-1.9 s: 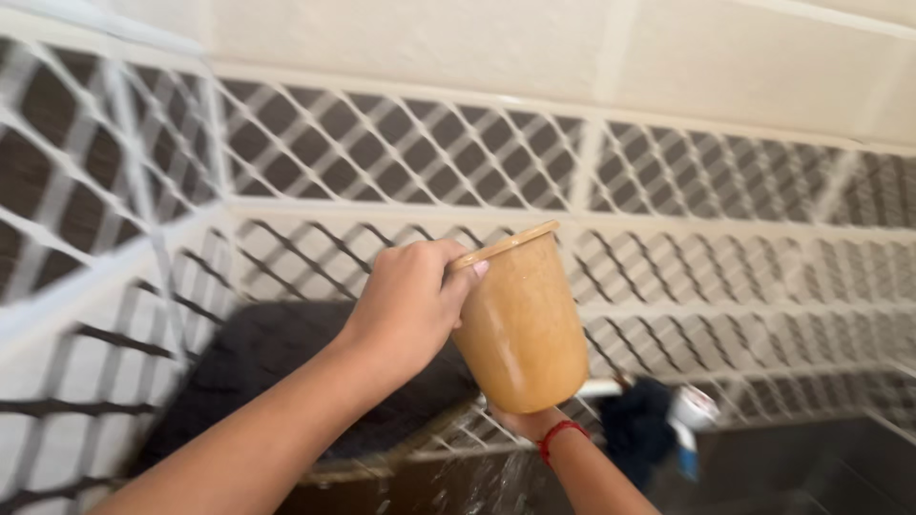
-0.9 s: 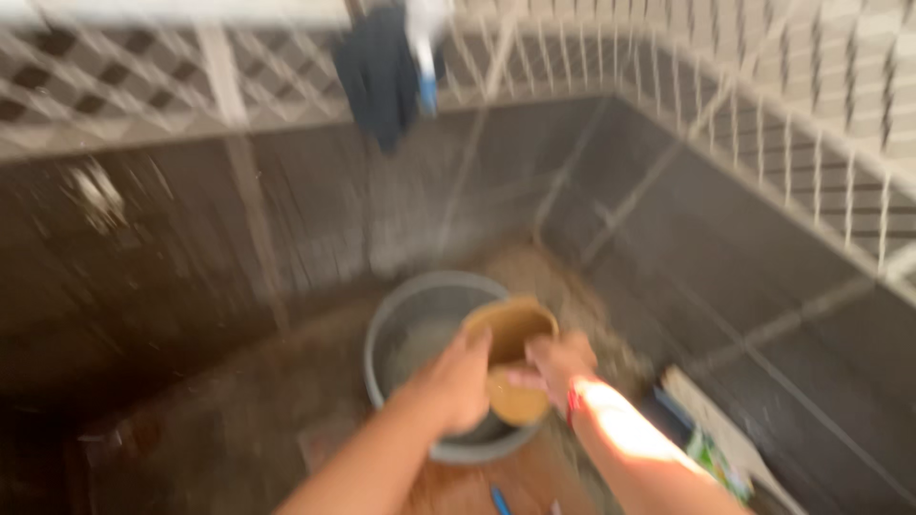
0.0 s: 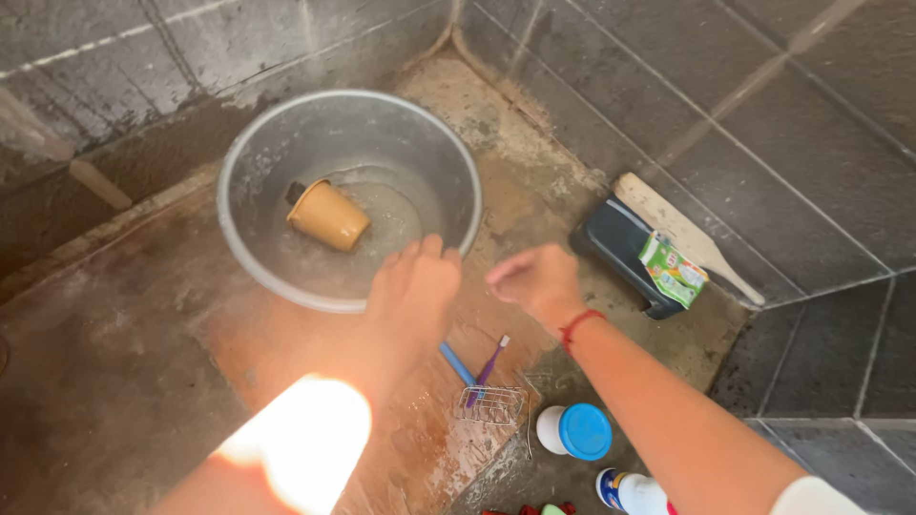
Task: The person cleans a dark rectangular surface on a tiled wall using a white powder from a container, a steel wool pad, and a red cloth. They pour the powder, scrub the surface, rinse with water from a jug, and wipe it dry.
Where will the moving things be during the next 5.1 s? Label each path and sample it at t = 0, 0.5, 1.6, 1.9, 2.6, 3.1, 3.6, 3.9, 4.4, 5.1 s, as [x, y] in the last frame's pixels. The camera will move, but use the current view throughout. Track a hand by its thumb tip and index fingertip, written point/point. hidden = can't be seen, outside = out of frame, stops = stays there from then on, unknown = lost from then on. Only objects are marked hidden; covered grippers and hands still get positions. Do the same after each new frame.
white plastic jar: [555, 429] [555, 429] [567, 425] [561, 427] [600, 317] hidden hidden hidden hidden hidden
round blue lid: [585, 431] [585, 431] [593, 422] [586, 426] [672, 312] hidden hidden hidden hidden hidden
left hand: [431, 299]/[448, 269] [465, 347]/[510, 302] [513, 416]/[536, 380] [515, 418]/[536, 381] [569, 367]/[606, 254] unknown
right hand: [501, 287]/[497, 278] [597, 369]/[595, 324] [567, 443]/[605, 401] [564, 450]/[592, 403] [615, 335]/[674, 261] unknown

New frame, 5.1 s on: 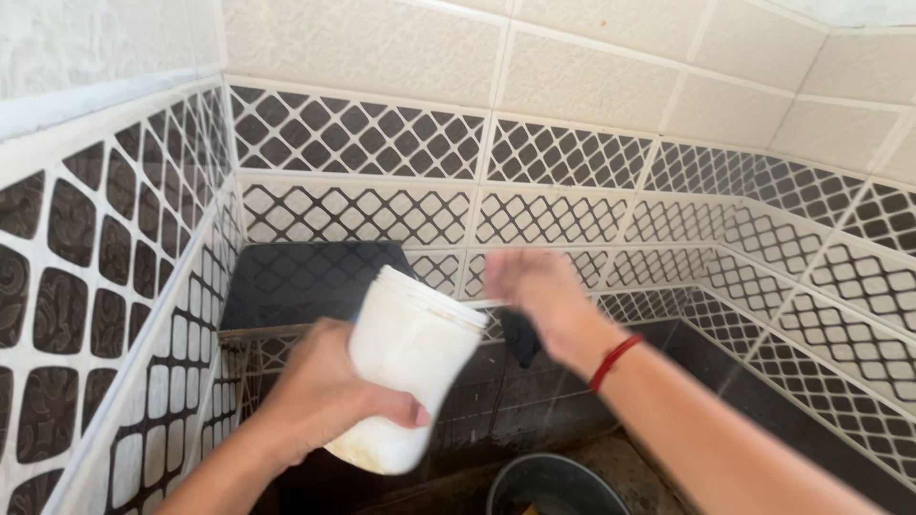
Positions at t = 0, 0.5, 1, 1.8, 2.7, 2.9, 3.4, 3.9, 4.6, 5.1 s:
white plastic jar: [405, 369] [418, 402] [376, 386] [280, 324] [262, 339] [246, 298] [261, 245] [256, 244] [258, 251] [263, 245]
round blue lid: hidden [391, 327] [346, 320] [230, 284] [193, 321] [175, 266] [202, 216] stops
left hand: [417, 424]/[413, 360] [416, 472]/[402, 351] [371, 451]/[360, 349] [298, 356]/[253, 326] [243, 355]/[204, 332] [239, 319]/[192, 278] [286, 274]/[233, 237] [287, 268]/[225, 234] [287, 272]/[223, 239] [290, 270]/[232, 233]
right hand: [485, 268]/[477, 264] [444, 412]/[412, 383] [396, 396]/[366, 380] [323, 243]/[309, 237] [310, 238]/[297, 235] [310, 289]/[295, 263] [259, 313]/[250, 299] [310, 280]/[315, 281] [347, 267]/[367, 249] [225, 332]/[214, 322]

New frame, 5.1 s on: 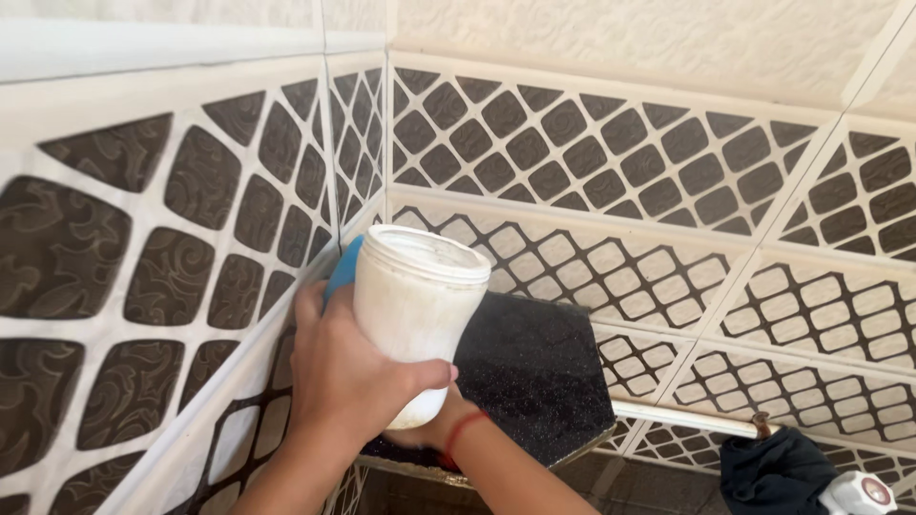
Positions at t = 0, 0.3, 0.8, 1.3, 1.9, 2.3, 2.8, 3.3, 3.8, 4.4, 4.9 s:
white plastic jar: [415, 318] [413, 317] [421, 325] [426, 326] [423, 315] [456, 325] [524, 369] outside outside outside outside
round blue lid: [343, 267] [343, 267] [349, 280] [357, 275] [353, 256] [402, 263] [480, 302] [792, 498] outside outside outside
left hand: [445, 370]/[378, 289] [436, 372]/[372, 289] [441, 378]/[374, 296] [445, 383]/[385, 303] [451, 378]/[383, 280] [458, 402]/[399, 290] [542, 474]/[489, 341] outside outside outside outside
right hand: [354, 410]/[348, 384] [461, 388]/[459, 344] [396, 354]/[390, 340] [481, 364]/[462, 338] [461, 339]/[465, 313] [548, 342]/[537, 331] [514, 415]/[558, 313] outside outside outside outside

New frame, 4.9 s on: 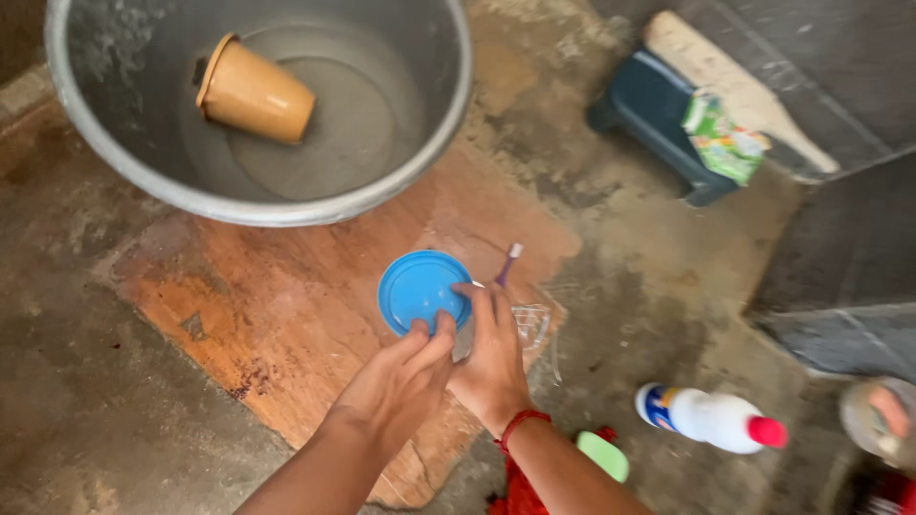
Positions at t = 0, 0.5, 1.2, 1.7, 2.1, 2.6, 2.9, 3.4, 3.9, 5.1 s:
white plastic jar: [461, 340] [427, 301] [424, 293] [424, 293] [424, 293] [424, 293] [424, 293] [424, 293] [424, 293] hidden
round blue lid: [425, 293] [376, 281] [375, 295] [378, 304] [378, 304] [378, 304] [378, 304] [378, 304] hidden hidden
left hand: [411, 390]/[426, 348] [377, 363]/[403, 306] [417, 351]/[432, 297] [456, 377]/[475, 329] [490, 415]/[511, 380] [518, 428]/[527, 417] [506, 436]/[523, 426] [639, 479]/[671, 446] [753, 501]/[779, 479] outside
right hand: [431, 352]/[454, 290] [403, 334]/[439, 254] [473, 353]/[474, 304] [571, 385]/[557, 369] [612, 427]/[611, 431] [620, 466]/[601, 447] [618, 451]/[615, 457] outside outside outside

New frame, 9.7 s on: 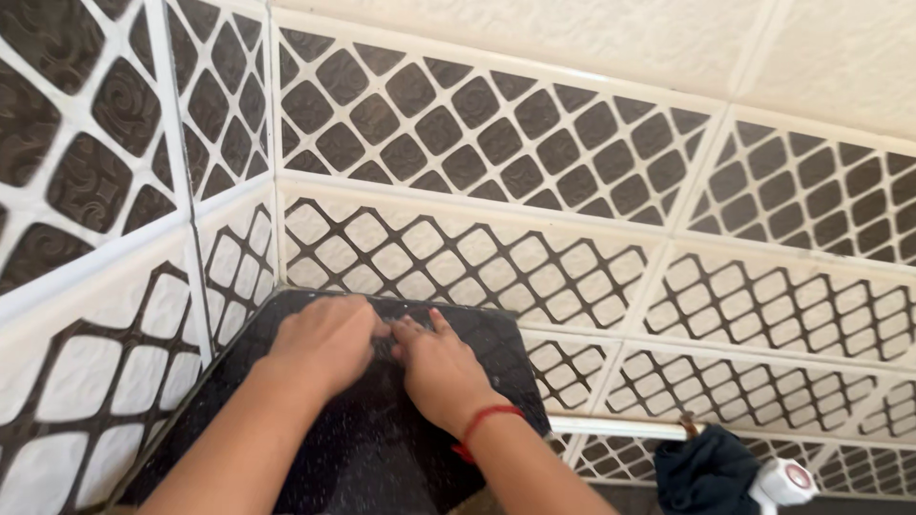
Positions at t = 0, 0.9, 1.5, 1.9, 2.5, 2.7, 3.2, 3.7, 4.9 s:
steel wool pad: [386, 340] [310, 344] [294, 385] [322, 324] [427, 303] [444, 326] [345, 393] [171, 337] [236, 245]
left hand: [365, 346]/[373, 333] [288, 380]/[279, 360] [264, 386]/[270, 385] [291, 323]/[297, 319] [406, 319]/[418, 301] [422, 340]/[432, 320] [304, 407]/[317, 386] [43, 317]/[62, 269] [179, 278]/[227, 220]
right hand: [403, 350]/[397, 328] [324, 341]/[316, 329] [300, 378]/[290, 370] [320, 322]/[313, 312] [431, 313]/[429, 295] [451, 333]/[447, 311] [345, 423]/[359, 383] [168, 355]/[198, 320] [269, 246]/[261, 235]

